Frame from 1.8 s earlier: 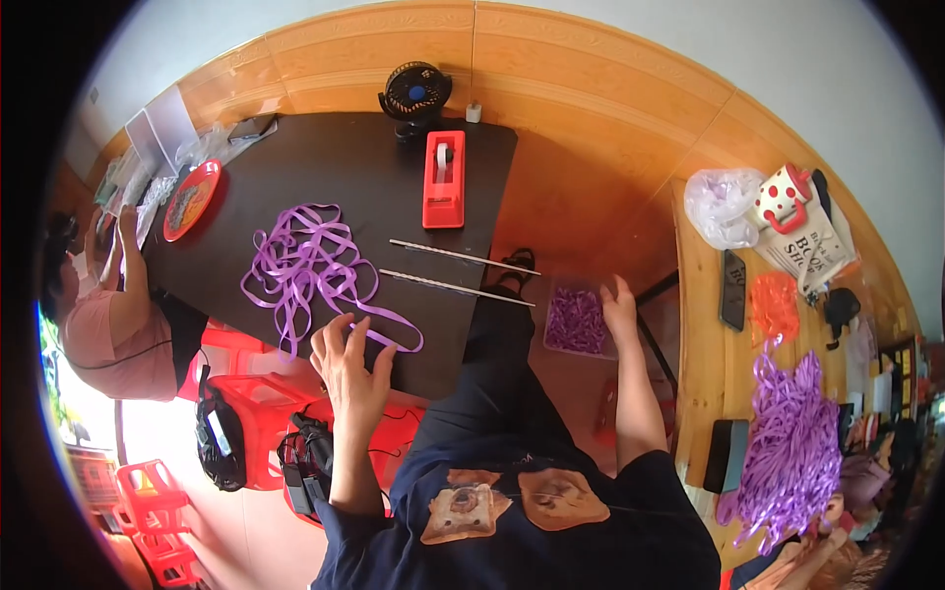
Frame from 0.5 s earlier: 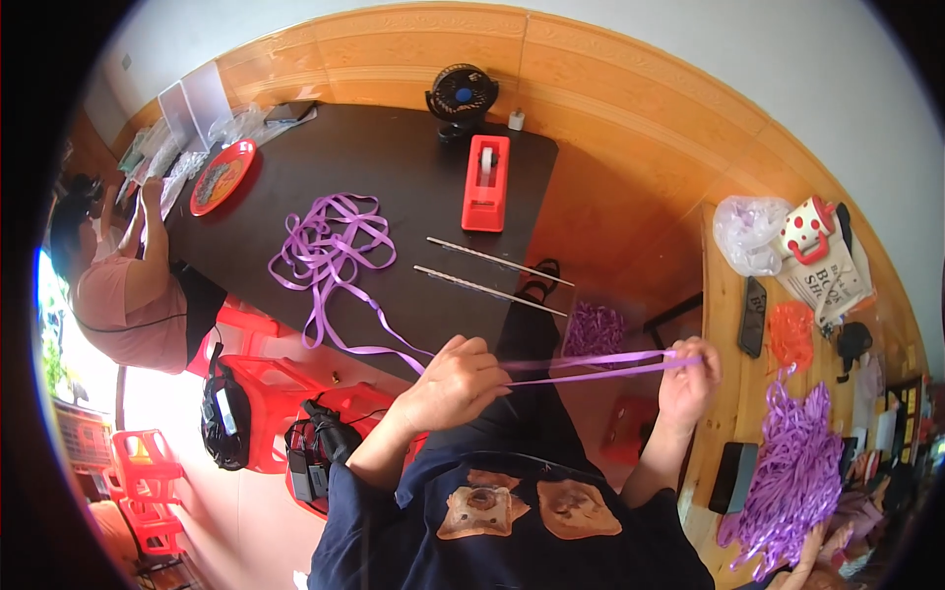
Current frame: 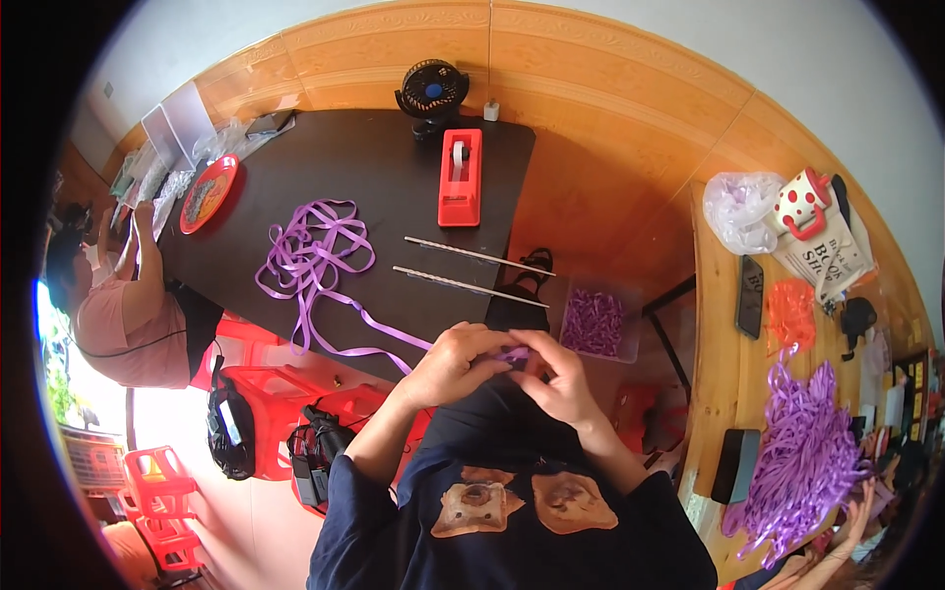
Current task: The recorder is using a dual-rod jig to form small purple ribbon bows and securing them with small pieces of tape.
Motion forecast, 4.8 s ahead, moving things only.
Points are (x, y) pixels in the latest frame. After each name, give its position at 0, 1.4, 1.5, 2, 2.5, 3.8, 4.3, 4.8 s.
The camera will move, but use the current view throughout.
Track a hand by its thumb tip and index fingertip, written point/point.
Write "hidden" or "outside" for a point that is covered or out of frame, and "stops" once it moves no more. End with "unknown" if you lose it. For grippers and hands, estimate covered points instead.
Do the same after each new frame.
purple ribbon loop: (502, 354) (565, 331) (565, 319) (533, 275) (530, 316) (517, 350) stops
left hand: (504, 368)/(516, 343) (554, 345)/(563, 344) (553, 336)/(562, 335) (526, 296)/(531, 288) (527, 350)/(535, 349) (491, 427)/(503, 426) (496, 434)/(505, 427) (493, 432)/(493, 422)
right hand: (520, 375)/(517, 335) (577, 314)/(574, 296) (577, 299)/(574, 279) (535, 257)/(530, 237) (529, 328)/(526, 315) (519, 396)/(519, 396) (499, 426)/(502, 426) (492, 439)/(491, 432)

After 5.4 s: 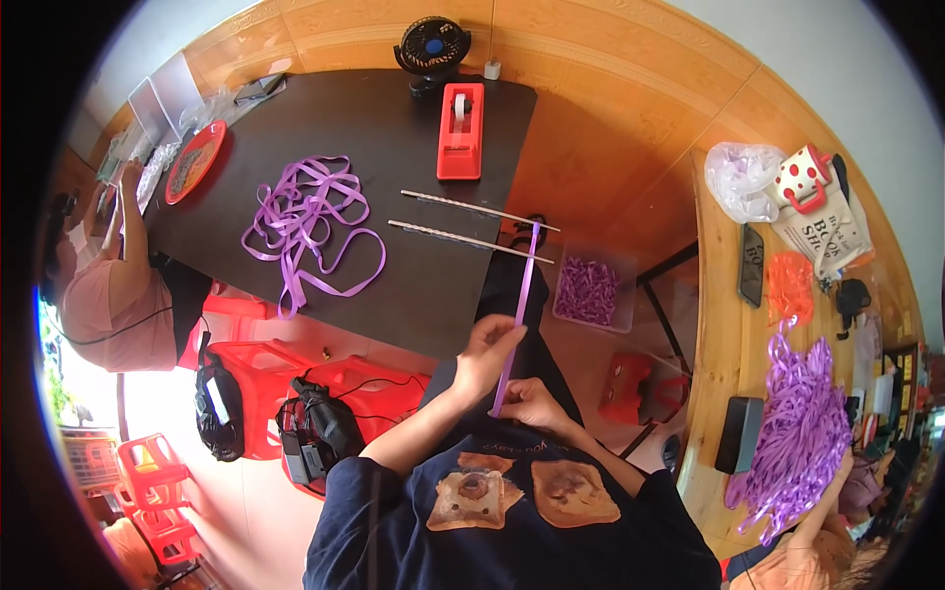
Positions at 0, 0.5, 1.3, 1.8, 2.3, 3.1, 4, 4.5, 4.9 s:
purple ribbon loop: (521, 310) (522, 308) (520, 306) (521, 298) (520, 291) (520, 287) (540, 242) (525, 205) (527, 230)
left hand: (521, 332)/(517, 328) (525, 317)/(525, 325) (523, 309)/(527, 305) (520, 309)/(527, 311) (517, 309)/(525, 310) (510, 329)/(523, 333) (515, 338)/(536, 331) (525, 270)/(530, 258) (525, 243)/(520, 221)
right hand: (493, 413)/(494, 409) (496, 416)/(493, 412) (489, 422)/(494, 422) (573, 285)/(568, 277) (539, 229)/(540, 228) (522, 306)/(517, 287) (552, 202)/(543, 200) (532, 189)/(526, 201) (530, 226)/(521, 231)

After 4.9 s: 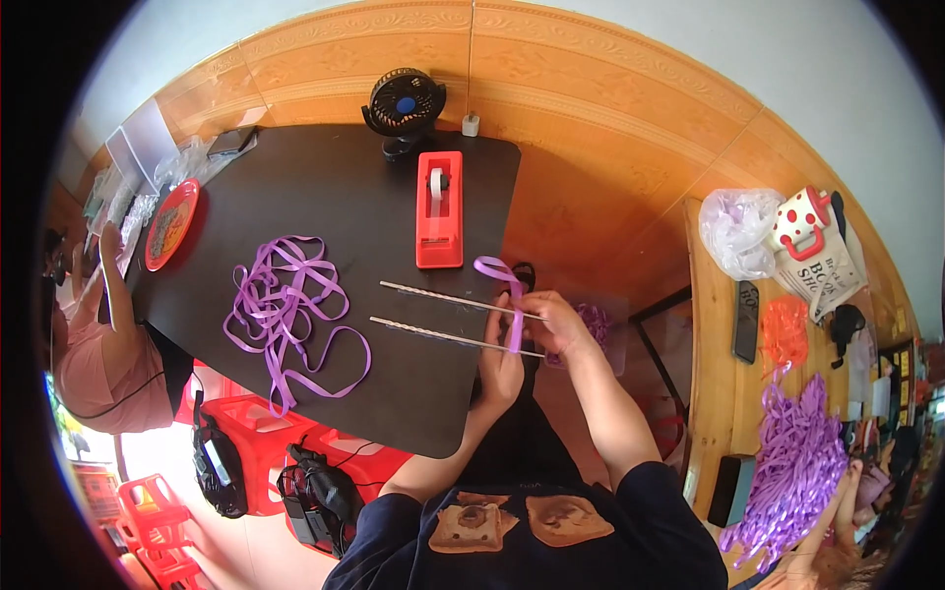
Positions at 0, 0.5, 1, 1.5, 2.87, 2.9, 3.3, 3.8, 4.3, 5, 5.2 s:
purple ribbon loop: (515, 307) (511, 330) (510, 346) (508, 351) (507, 355) (507, 356) (512, 358) (522, 314) (518, 317) (513, 327) (513, 326)
left hand: (514, 324)/(508, 301) (512, 344)/(524, 341) (512, 347)/(525, 348) (515, 371)/(521, 354) (498, 409)/(500, 408) (497, 409)/(500, 409) (507, 432)/(502, 430) (523, 390)/(521, 369) (511, 326)/(503, 304) (509, 338)/(518, 329) (510, 338)/(520, 331)
right hand: (518, 300)/(509, 305) (535, 374)/(529, 378) (514, 411)/(520, 397) (499, 446)/(495, 427) (518, 408)/(513, 396) (515, 406)/(508, 394) (510, 404)/(504, 398) (524, 293)/(529, 298) (512, 292)/(514, 298) (513, 367)/(514, 343) (511, 364)/(517, 351)

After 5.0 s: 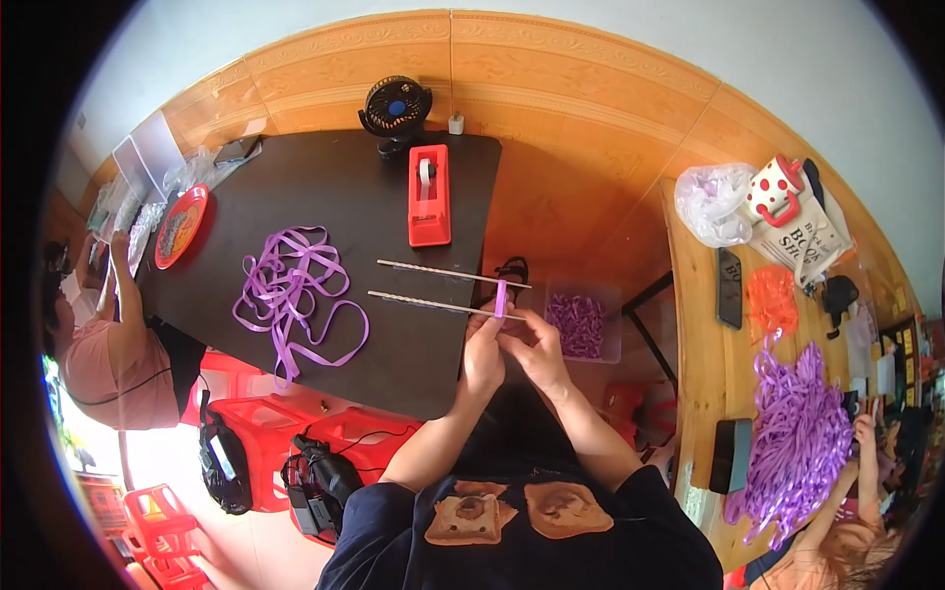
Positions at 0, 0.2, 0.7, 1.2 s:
left hand: (498, 313)/(506, 304) (499, 312)/(507, 305) (510, 329)/(510, 317) (471, 313)/(507, 316)

